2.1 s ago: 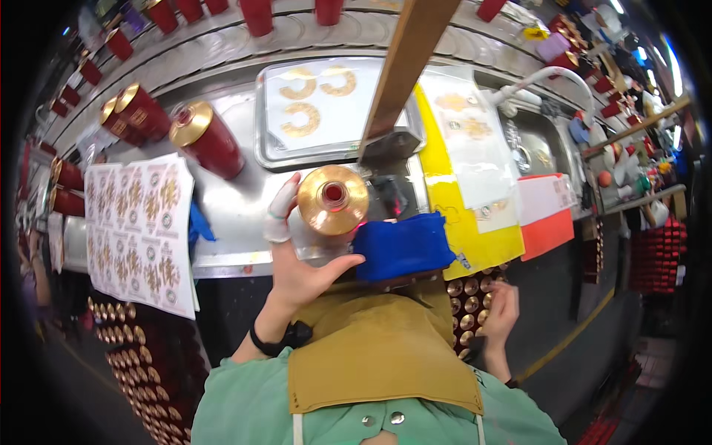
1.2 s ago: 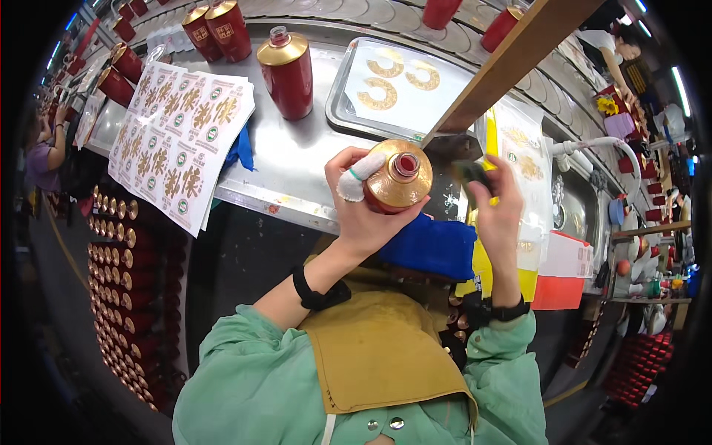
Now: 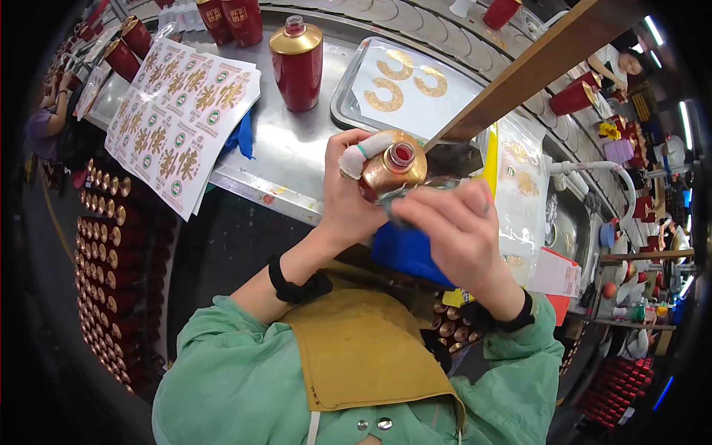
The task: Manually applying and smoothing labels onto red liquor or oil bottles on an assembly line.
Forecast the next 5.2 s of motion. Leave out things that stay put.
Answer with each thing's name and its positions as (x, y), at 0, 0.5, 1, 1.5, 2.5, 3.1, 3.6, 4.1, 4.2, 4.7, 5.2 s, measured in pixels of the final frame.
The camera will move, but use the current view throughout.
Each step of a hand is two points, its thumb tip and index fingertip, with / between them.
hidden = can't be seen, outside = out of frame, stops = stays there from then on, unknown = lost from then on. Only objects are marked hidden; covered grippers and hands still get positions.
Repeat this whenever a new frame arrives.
red bottle with gold shoulder: (389, 170) (388, 170) (387, 174) (388, 172) (377, 175) (370, 173) (367, 174) (363, 176) (362, 176) (364, 178) (367, 183)
dark green squeegee: (405, 205) (410, 181) (417, 179) (400, 190) (370, 236) (398, 202) (377, 235) (392, 189) (393, 199) (445, 175) (417, 123)
left hand: (411, 197)/(384, 138) (411, 195)/(387, 135) (406, 197)/(381, 140) (409, 198)/(379, 137) (397, 211)/(373, 145) (387, 198)/(364, 138) (390, 198)/(359, 140) (376, 209)/(367, 144) (372, 211)/(368, 145) (393, 207)/(360, 147) (392, 211)/(351, 153)
right hand: (424, 229)/(411, 207) (430, 217)/(417, 191) (429, 218)/(418, 185) (422, 220)/(412, 197) (403, 242)/(384, 229) (415, 218)/(403, 203) (405, 236)/(390, 222) (420, 210)/(407, 192) (417, 219)/(403, 205) (442, 175)/(451, 149) (429, 144)/(431, 121)

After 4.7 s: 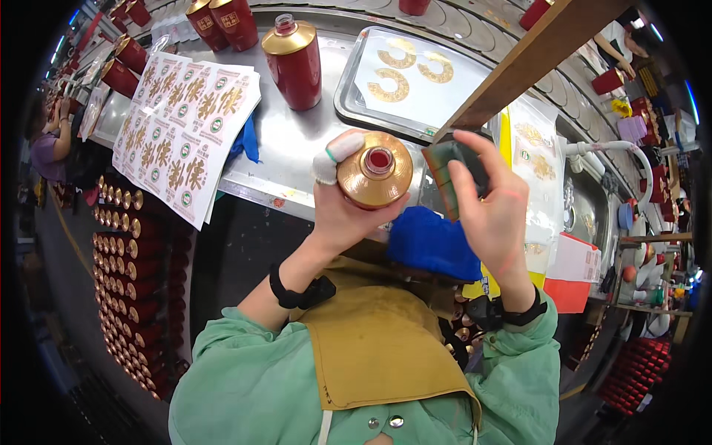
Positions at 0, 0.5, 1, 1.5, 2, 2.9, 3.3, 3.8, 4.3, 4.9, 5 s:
red bottle with gold shoulder: (373, 175) (376, 180) (378, 182) (380, 176) (423, 193) (456, 219) (457, 208) stops
dark green squeegee: (454, 172) (434, 134) (419, 118) (436, 128) (509, 222) (486, 221) (512, 204) hidden hidden (597, 240) (595, 248)
left hand: (405, 202)/(366, 143) (405, 206)/(357, 150) (394, 225)/(369, 152) (402, 207)/(363, 154) (433, 240)/(405, 152) (457, 190)/(449, 156) (453, 191)/(435, 141) (460, 235)/(445, 159) (463, 234)/(445, 156) (471, 230)/(455, 153) (466, 221)/(447, 154)
right hand: (453, 167)/(461, 138) (437, 135)/(437, 110) (429, 120)/(422, 99) (433, 125)/(430, 106) (505, 218)/(507, 194) (474, 206)/(485, 184) (506, 192)/(506, 187) (566, 191)/(570, 192) (584, 183)/(585, 182) (583, 215)/(586, 211) (584, 223)/(586, 220)

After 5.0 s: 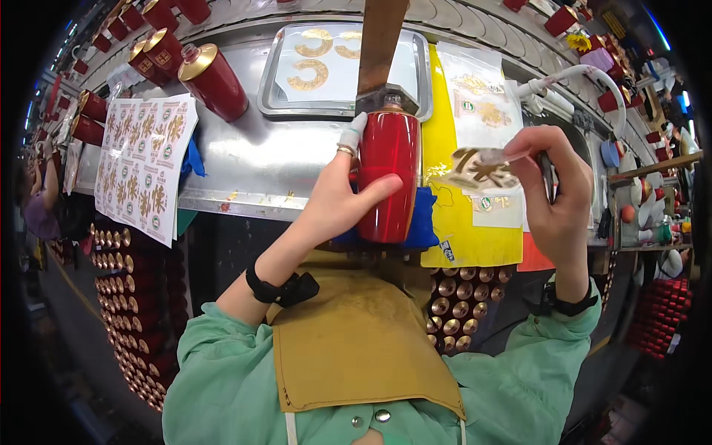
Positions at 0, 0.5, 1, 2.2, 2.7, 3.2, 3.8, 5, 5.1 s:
dark green squeegee: (546, 176) (447, 129) (435, 146) (434, 158) (434, 157) (434, 157) (434, 148) (434, 141) (437, 146)
large gold character label: (482, 169) (389, 173) (390, 176) (392, 179) (392, 177) (392, 178) (390, 175) (390, 167) (390, 168)
left hand: (394, 184)/(364, 123) (398, 203)/(365, 138) (399, 221)/(359, 145) stops
right hand: (522, 149)/(521, 144) (414, 126)/(423, 111) (402, 131)/(419, 129) (395, 148)/(417, 141) (395, 147)/(418, 140) (395, 147)/(417, 140) (393, 137)/(412, 133) (395, 127)/(409, 121) (406, 130)/(417, 122)

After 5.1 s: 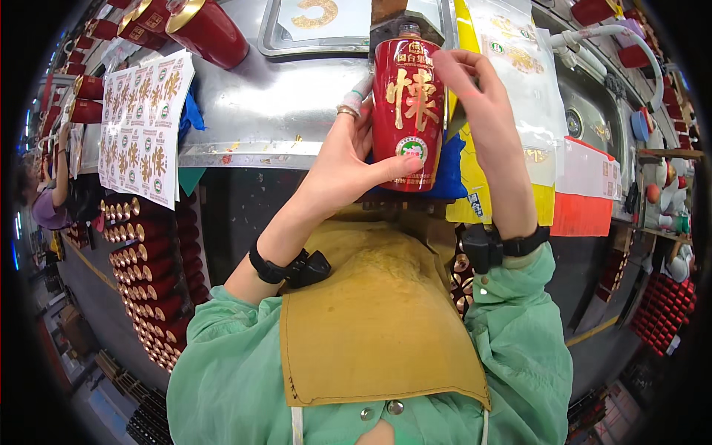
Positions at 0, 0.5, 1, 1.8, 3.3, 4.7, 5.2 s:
dark green squeegee: (468, 83) (434, 225) (427, 226) (489, 138) (385, 206) (484, 107) (481, 110)
left hand: (422, 162)/(377, 79) (418, 168)/(375, 87) (419, 170)/(376, 86) (420, 170)/(375, 87) (328, 113)/(349, 87) (405, 165)/(418, 96) (407, 147)/(432, 66)
right hand: (432, 62)/(443, 57) (437, 202)/(436, 186) (424, 201)/(425, 188) (489, 125)/(487, 106) (411, 211)/(395, 205) (489, 98)/(489, 84) (490, 113)/(503, 84)

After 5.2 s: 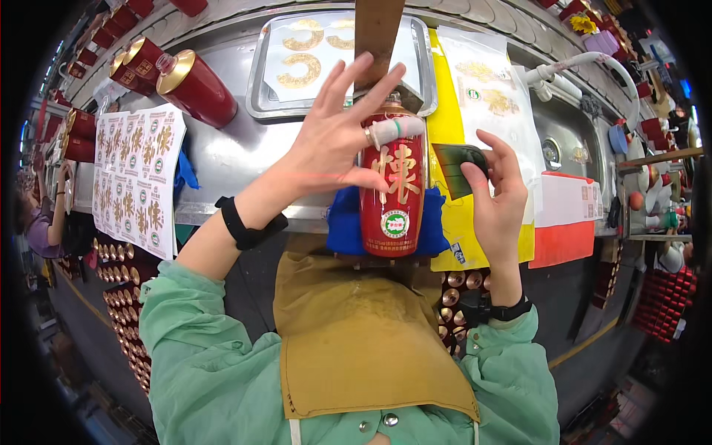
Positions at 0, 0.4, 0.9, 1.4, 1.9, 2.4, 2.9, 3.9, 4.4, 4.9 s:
dark green squeegee: (458, 168) (443, 138) (416, 209) (386, 276) (390, 195) (403, 225) (378, 289) (427, 221) (407, 266) (401, 250)
large gold character label: (396, 176) (396, 178) (392, 185) (395, 175) (385, 171) (406, 179) (403, 179) (394, 171) (388, 166) (414, 175)
left hand: (391, 215)/(412, 130) (370, 201)/(379, 118) (250, 185)/(304, 117) (298, 160)/(362, 145) (314, 153)/(365, 147) (302, 167)/(360, 149) (314, 185)/(355, 156) (375, 243)/(352, 175) (379, 234)/(355, 168) (384, 240)/(372, 186)
right hand: (467, 170)/(479, 141) (451, 157)/(448, 138) (381, 159)/(372, 147) (401, 219)/(384, 223) (412, 193)/(399, 185) (420, 247)/(403, 241) (407, 279)/(390, 269) (425, 218)/(437, 199) (416, 271)/(409, 271) (417, 264)/(409, 252)

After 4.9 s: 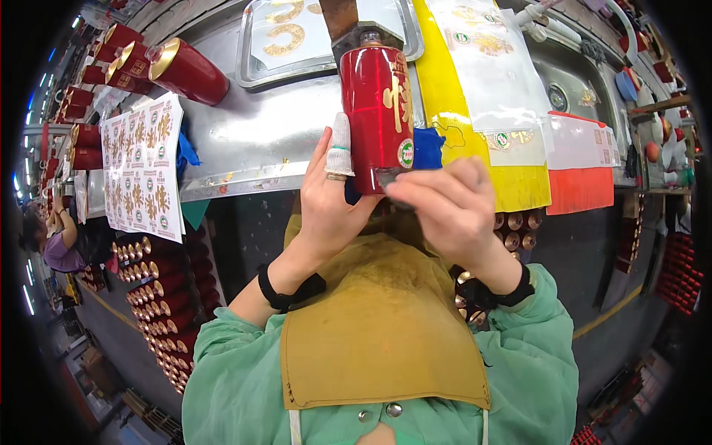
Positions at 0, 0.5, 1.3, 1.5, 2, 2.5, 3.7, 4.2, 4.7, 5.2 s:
dark green squeegee: (395, 187) (392, 212) (383, 74) (369, 175) (403, 153) (428, 137) hidden (541, 96) (436, 101) (431, 89)
large gold character label: (398, 107) (398, 107) (379, 117) (373, 112) (371, 114) (401, 102) hidden hidden hidden hidden
small square gold label: hidden hidden hidden hidden hidden hidden (554, 95) (501, 72) (388, 93) (380, 95)
left hand: (383, 186)/(358, 126) (386, 181)/(340, 112) (369, 193)/(326, 120) (367, 193)/(326, 117) (372, 196)/(322, 120) (375, 192)/(342, 121) (384, 190)/(341, 113) (387, 192)/(345, 112) (394, 136)/(338, 81) (391, 128)/(367, 91)
right hand: (416, 203)/(402, 186) (409, 209)/(395, 198) (387, 84)/(380, 67) (391, 183)/(374, 191) (361, 117)/(353, 105) (438, 155)/(437, 138) (555, 103)/(558, 100) (516, 83)/(518, 73) (390, 102)/(398, 99) (383, 82)/(405, 79)

